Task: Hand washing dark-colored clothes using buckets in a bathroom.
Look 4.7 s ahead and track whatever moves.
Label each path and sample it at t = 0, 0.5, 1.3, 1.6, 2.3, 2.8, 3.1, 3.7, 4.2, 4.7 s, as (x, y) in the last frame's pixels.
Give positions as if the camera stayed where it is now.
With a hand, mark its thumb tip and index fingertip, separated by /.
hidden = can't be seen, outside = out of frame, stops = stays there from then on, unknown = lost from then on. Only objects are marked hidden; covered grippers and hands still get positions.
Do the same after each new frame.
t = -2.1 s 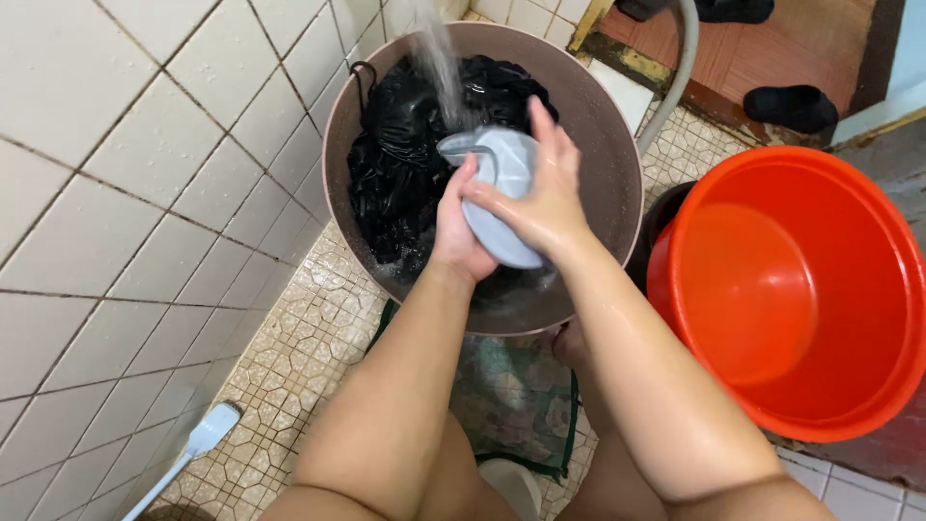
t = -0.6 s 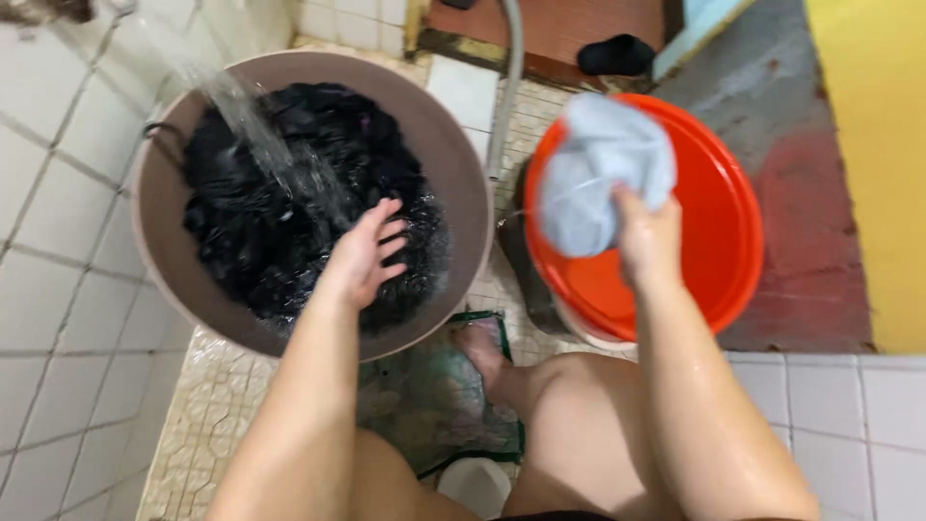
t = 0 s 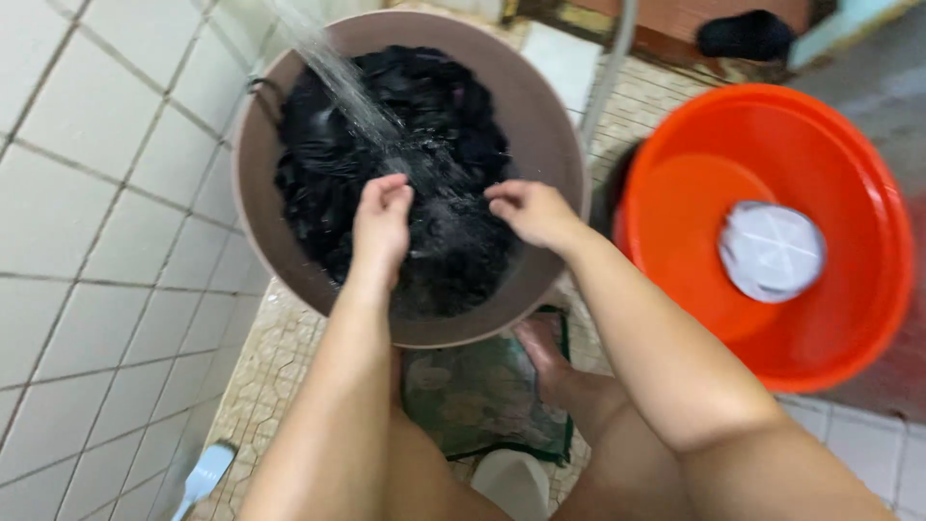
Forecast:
black garment with small white label: hidden (416, 261) (435, 224) (411, 174) (396, 276) (402, 252) (404, 261) (490, 173) (436, 228) (403, 262)
left hand: (407, 188)/(403, 179) (376, 197)/(364, 186) (419, 240)/(412, 197) (416, 229)/(398, 194) (351, 236)/(351, 214) (360, 240)/(353, 218) (353, 241)/(352, 214) (453, 189)/(432, 159) (370, 208)/(340, 185) (367, 233)/(351, 212)
right hand: (499, 208)/(500, 197) (398, 272)/(392, 265) (468, 220)/(459, 195) (356, 110)/(347, 44) (425, 306)/(400, 251) (398, 277)/(387, 252) (415, 266)/(397, 248) (540, 105)/(484, 86) (488, 196)/(486, 163) (395, 257)/(399, 238)

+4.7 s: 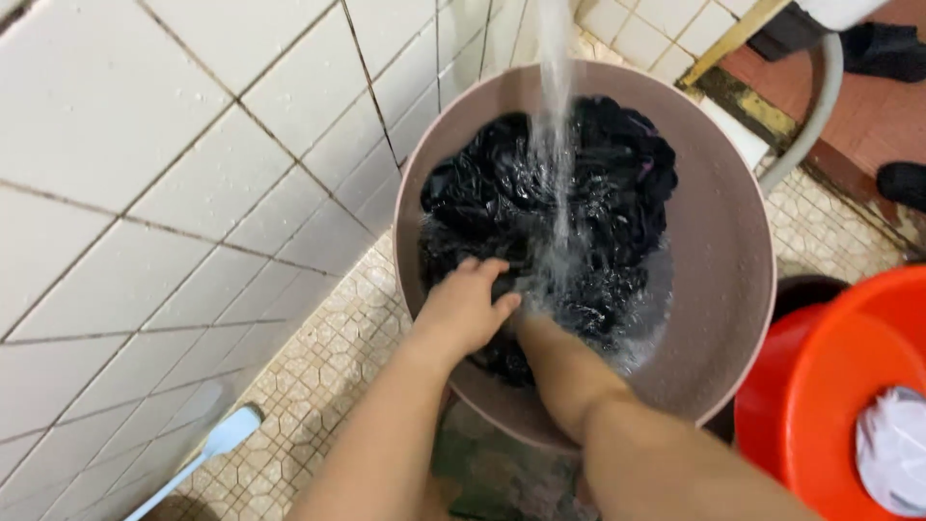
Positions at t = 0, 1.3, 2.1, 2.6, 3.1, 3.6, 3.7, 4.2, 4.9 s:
black garment with small white label: (514, 326) (556, 342) (543, 312) (856, 211) (524, 333) (570, 314) (657, 279) (570, 287) (547, 269)
left hand: (516, 301)/(503, 267) (534, 334)/(539, 257) (521, 336)/(524, 268) (562, 328)/(556, 266) (510, 331)/(497, 284) (571, 360)/(544, 250) (598, 356)/(576, 233) (524, 246)/(561, 223) (482, 226)/(534, 221)
right hand: (495, 307)/(503, 286) (559, 346)/(564, 311) (558, 309)/(556, 295) (637, 290)/(639, 275) (520, 328)/(532, 312) (558, 260)/(568, 245) (708, 217)/(701, 207) (589, 376)/(651, 289) (689, 323)/(602, 278)

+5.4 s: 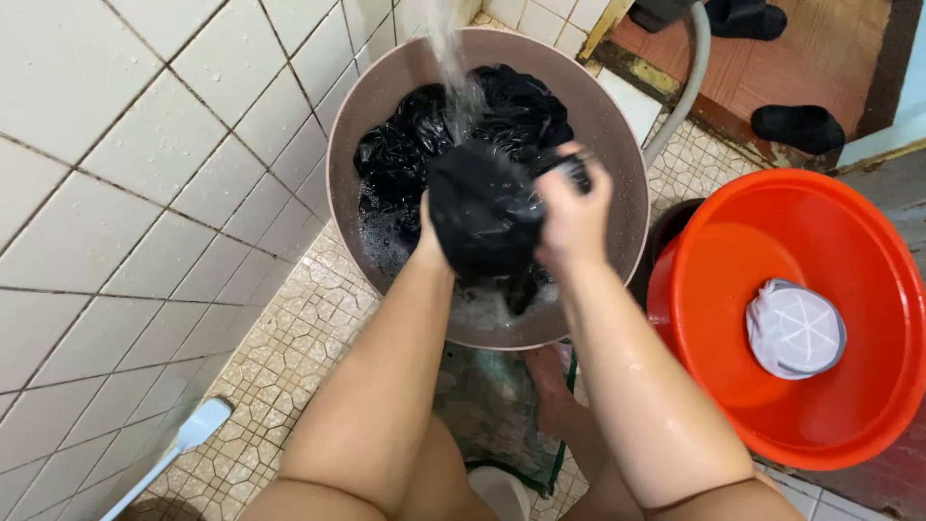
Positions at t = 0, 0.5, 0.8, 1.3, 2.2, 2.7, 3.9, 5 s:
black garment with small white label: (488, 210) (501, 204) (498, 237) (565, 159) (503, 254) (542, 260) (761, 266) (761, 266)
left hand: (455, 166)/(483, 159) (468, 154)/(490, 136) (502, 186)/(530, 196) (462, 162)/(553, 159) (523, 190)/(546, 212) (520, 189)/(551, 235) (483, 295)/(476, 287) (486, 250)/(482, 239)
right hand: (549, 172)/(563, 152) (559, 176)/(527, 175) (489, 210)/(506, 194) (634, 116)/(629, 118) (493, 296)/(510, 283) (593, 266)/(597, 263) (537, 223)/(535, 206) (532, 237)/(563, 192)

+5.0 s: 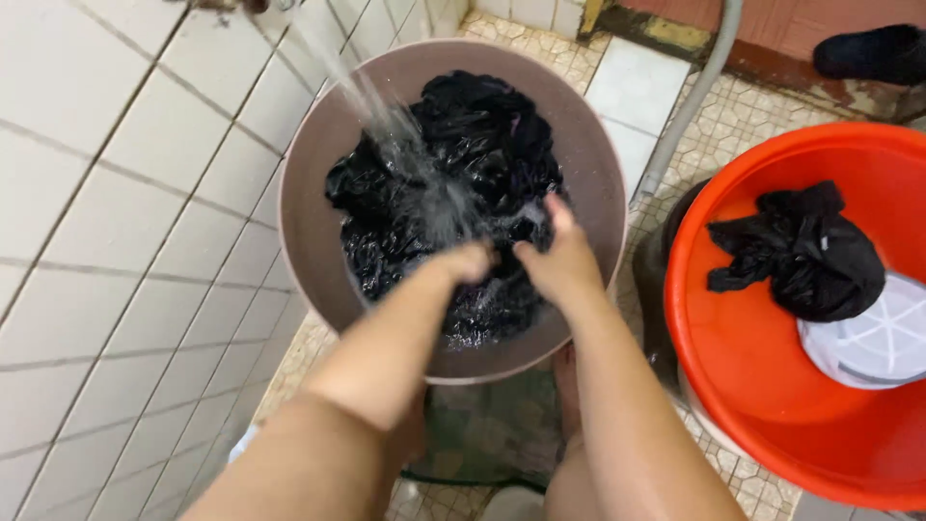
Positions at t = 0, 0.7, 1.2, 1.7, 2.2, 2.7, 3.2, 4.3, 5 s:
small black sock: (509, 246) (509, 234) (618, 230) (734, 226) (858, 222) stops
black textured garment: hidden hidden hidden hidden hidden (486, 220) (520, 289) hidden (472, 284)
left hand: (493, 262)/(490, 249) (482, 157)/(514, 177) (514, 201)/(494, 152) (500, 216)/(530, 232) (512, 300)/(504, 293) (481, 245)/(487, 184) (494, 323)/(511, 273) unknown
right hand: (525, 251)/(554, 197) (558, 206)/(535, 208) (526, 203)/(499, 194) (589, 189)/(579, 208) (600, 192)/(638, 159) (506, 245)/(507, 208) (537, 222)/(544, 186) (561, 192)/(516, 190) (532, 217)/(532, 206)

